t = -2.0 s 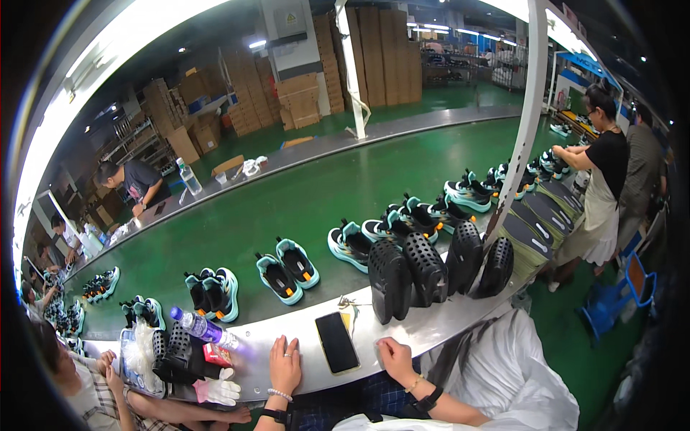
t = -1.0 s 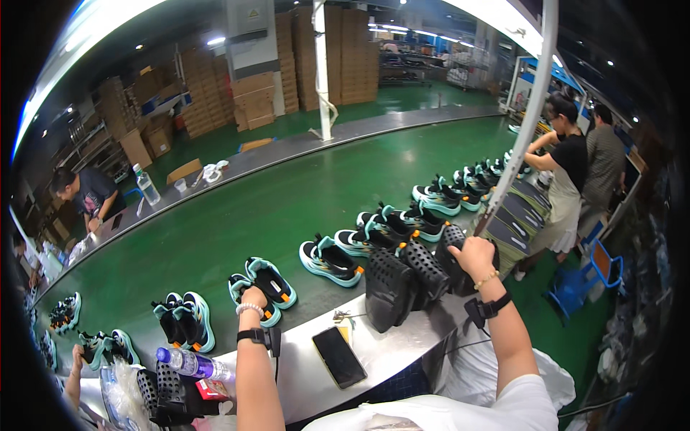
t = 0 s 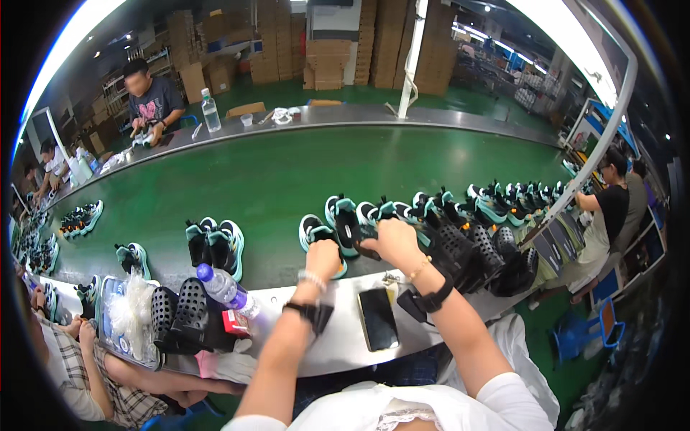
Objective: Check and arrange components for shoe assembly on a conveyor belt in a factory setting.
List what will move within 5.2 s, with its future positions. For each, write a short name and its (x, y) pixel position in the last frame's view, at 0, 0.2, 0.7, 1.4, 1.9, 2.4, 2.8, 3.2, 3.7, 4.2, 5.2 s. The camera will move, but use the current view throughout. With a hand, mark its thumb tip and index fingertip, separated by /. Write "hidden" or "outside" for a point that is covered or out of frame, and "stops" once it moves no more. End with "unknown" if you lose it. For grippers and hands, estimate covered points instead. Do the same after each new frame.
black and mint sneaker: (320, 244) (302, 248) (293, 249) (262, 239) stops
black and mint sneaker: (344, 223) (344, 223) (344, 223) (344, 223) (293, 231) (305, 248) (295, 246) (294, 244) (295, 239) (255, 235) (255, 235)
black and mint sneaker: (374, 219) (374, 219) (374, 219) (374, 219) (374, 219) (374, 219) (374, 219) (374, 219) (374, 219) (374, 219) (317, 247)
black perforated shoe insert: (369, 239) (315, 251) hidden hidden hidden hidden hidden hidden hidden hidden hidden
black perforated shoe insert: (522, 269) (522, 269) (522, 269) (522, 269) (513, 261) (449, 223) (301, 245) hidden hidden hidden hidden
black perforated shoe insert: hidden hidden hidden (497, 246) (497, 246) (497, 246) (497, 246) (497, 246) (497, 246) (498, 250) (518, 218)
left hand: (317, 260)/(318, 258) (307, 283)/(307, 266) (299, 291)/(301, 269) (300, 225)/(303, 225) (291, 237)/(290, 236) (307, 269)/(307, 271) (299, 280)/(299, 265) (305, 280)/(299, 265) (299, 276)/(293, 262) (309, 240)/(312, 232) (322, 251)/(317, 251)
right hand: (348, 249)/(370, 241) (318, 253)/(336, 244) (297, 242)/(298, 247) (515, 249)/(523, 246) (504, 269)/(523, 264) (441, 255)/(464, 221) (305, 255)/(323, 246) (297, 251)/(301, 252) (293, 242)/(294, 244) (503, 228)/(508, 232) (515, 227)/(529, 236)

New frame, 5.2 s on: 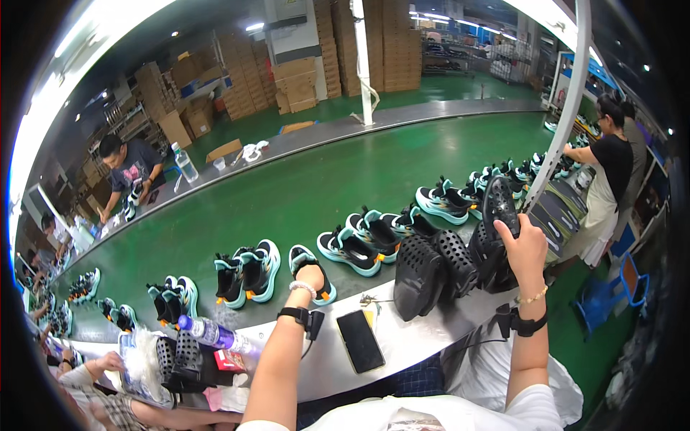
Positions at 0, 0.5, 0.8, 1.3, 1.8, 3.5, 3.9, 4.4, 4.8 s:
black and mint sneaker: (310, 274) (305, 270) (300, 273) (298, 273) (293, 268) (260, 273) stops
black and mint sneaker: (348, 251) (348, 251) (348, 251) (348, 251) (348, 251) (308, 269) (311, 273) stops
black perforated shoe insert: (500, 211) (346, 270) (302, 279) hidden hidden hidden hidden hidden hidden
black perforated shoe insert: hidden hidden hidden (482, 245) (482, 245) (454, 312) (461, 235) (486, 242) (486, 242)
left hand: (317, 276)/(314, 277) (318, 283)/(315, 284) (306, 308)/(304, 291) (307, 311)/(302, 296) (300, 301)/(293, 292) (309, 268)/(306, 268) (311, 286)/(310, 288) (315, 289)/(313, 291) (311, 295)/(306, 289)
right hand: (495, 224)/(516, 228) (342, 288)/(370, 275) (301, 278)/(326, 277) (297, 278)/(301, 282) (280, 284)/(295, 285) (442, 316)/(472, 297) (449, 237)/(471, 223) (516, 249)/(532, 242) (508, 263)/(528, 257)

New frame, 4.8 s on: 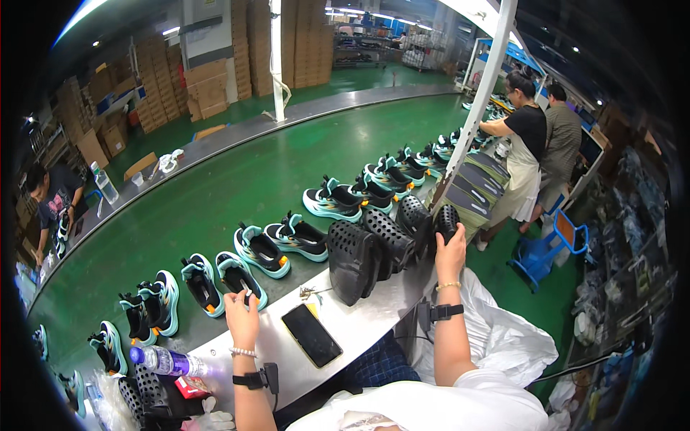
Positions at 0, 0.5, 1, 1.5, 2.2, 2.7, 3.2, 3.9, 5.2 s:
black and mint sneaker: (241, 279) (227, 283) (213, 283) (221, 280) (187, 297) stops
black and mint sneaker: (261, 251) (261, 251) (261, 251) (261, 251) (233, 259) (236, 257) (238, 280) (234, 282) (208, 284)
black perforated shoe insert: (414, 218) (414, 218) (414, 218) (414, 218) (414, 218) (417, 211) (406, 198) (243, 281) hidden
black perforated shoe insert: (446, 225) (254, 260) (233, 279) hidden hidden hidden hidden hidden hidden
left hand: (250, 299)/(245, 294) (254, 306)/(240, 293) (249, 311)/(235, 300) (242, 308)/(231, 297) (243, 257)/(242, 258) (241, 257)/(238, 257) (263, 293)/(262, 293) (257, 318)/(243, 298) (251, 268)/(252, 266)
right hand: (439, 234)/(458, 225) (260, 277)/(270, 258) (230, 286)/(232, 286) (225, 289)/(225, 284) (421, 214)/(434, 215) (415, 213)/(435, 213) (395, 224)/(406, 199) (234, 284)/(249, 278) (448, 217)/(446, 212)

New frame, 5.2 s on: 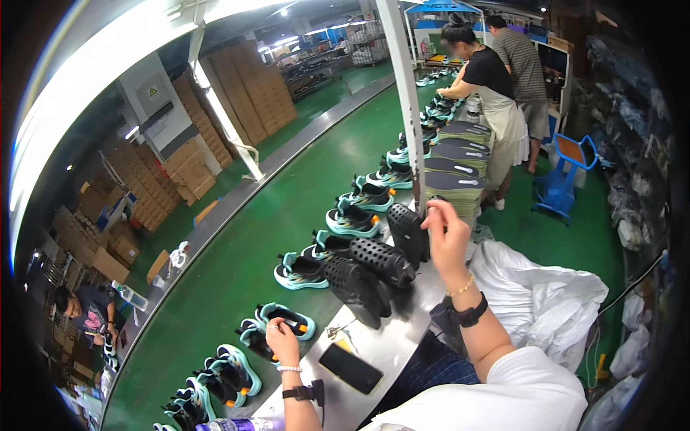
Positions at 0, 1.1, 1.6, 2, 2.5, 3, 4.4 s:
black and mint sneaker: (286, 321) (275, 333) (262, 345) (257, 353) (259, 347) (253, 347) (236, 362)
black and mint sneaker: (302, 272) (302, 272) (302, 272) (302, 272) (302, 272) (302, 272) (273, 323)
black perforated shoe insert: (436, 218) (467, 180) (280, 336) hidden hidden hidden hidden
black perforated shoe insert: (405, 230) (405, 230) (405, 230) (405, 230) (405, 230) (405, 230) (392, 202)
left hand: (279, 325)/(280, 322) (294, 346)/(293, 349) (284, 358)/(279, 353) (281, 361)/(275, 357) (280, 362)/(276, 361) (272, 363)/(261, 359) (286, 315)/(284, 312)
right hand: (427, 216)/(425, 211) (459, 233)/(460, 199) (271, 352)/(276, 336) (261, 350)/(262, 339) (266, 340)/(268, 340) (255, 353)/(255, 348) (408, 217)/(425, 207)

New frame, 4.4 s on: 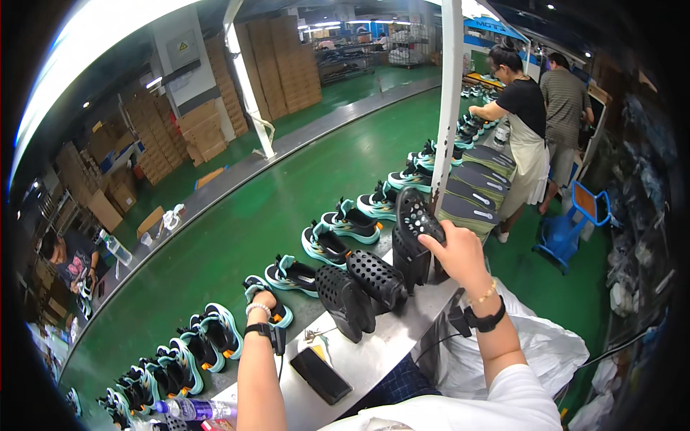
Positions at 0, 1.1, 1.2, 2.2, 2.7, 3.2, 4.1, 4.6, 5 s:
black and mint sneaker: (267, 302) (283, 301) (281, 303) (279, 308) (268, 308) (253, 315) stops
black and mint sneaker: (293, 276) (293, 276) (293, 276) (293, 276) (293, 276) (293, 276) (292, 305) (278, 307) (278, 307)
black perforated shoe insert: (418, 220) (327, 312) (317, 314) hidden hidden hidden hidden hidden hidden
black perforated shoe insert: (460, 252) (460, 252) (460, 252) (460, 252) (460, 252) (462, 249) (478, 237) (302, 289) (275, 303)
left hand: (283, 296)/(282, 292) (292, 324)/(292, 324) (291, 326)/(291, 326) (283, 344)/(276, 331) (278, 341)/(266, 331) (301, 300)/(301, 285) (293, 309)/(293, 307) (289, 325)/(287, 325) (274, 335)/(274, 325)
right hand: (430, 240)/(450, 234) (333, 329)/(342, 314) (326, 330)/(336, 318) (268, 312)/(271, 315) (251, 324)/(257, 312) (467, 252)/(476, 244) (472, 260)/(494, 242) (297, 323)/(302, 305) (265, 318)/(269, 307)

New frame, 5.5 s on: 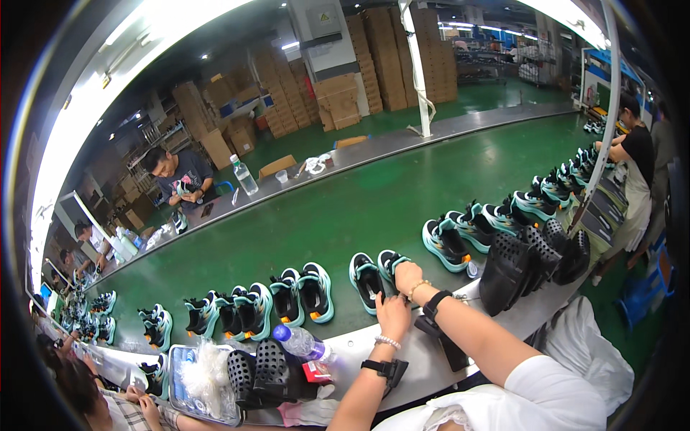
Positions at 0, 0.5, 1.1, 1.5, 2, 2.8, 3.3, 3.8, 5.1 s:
black and mint sneaker: (398, 274) (380, 264) (352, 275) stops
black and mint sneaker: (445, 245) (445, 245) (418, 251) (417, 249) (418, 281) (395, 269) (405, 272) (408, 272) (396, 271)
black perforated shoe insert: (554, 237) (554, 237) (548, 240) (556, 239) (574, 216) (502, 274) (499, 292) (475, 278) hidden
left hand: (405, 303)/(402, 302) (385, 283)/(385, 268) (424, 251)/(419, 248) (420, 253)/(414, 250) (418, 281)/(414, 282) (404, 273)/(400, 271) (409, 263)/(405, 260) (406, 292)/(404, 290) (411, 307)/(404, 291)
right hand: (398, 275)/(399, 276) (448, 294)/(443, 286) (552, 233)/(567, 231) (557, 240)/(572, 240) (578, 236)/(586, 218) (516, 297)/(522, 263) (515, 310)/(519, 284) (475, 302)/(485, 281) (393, 274)/(397, 274)

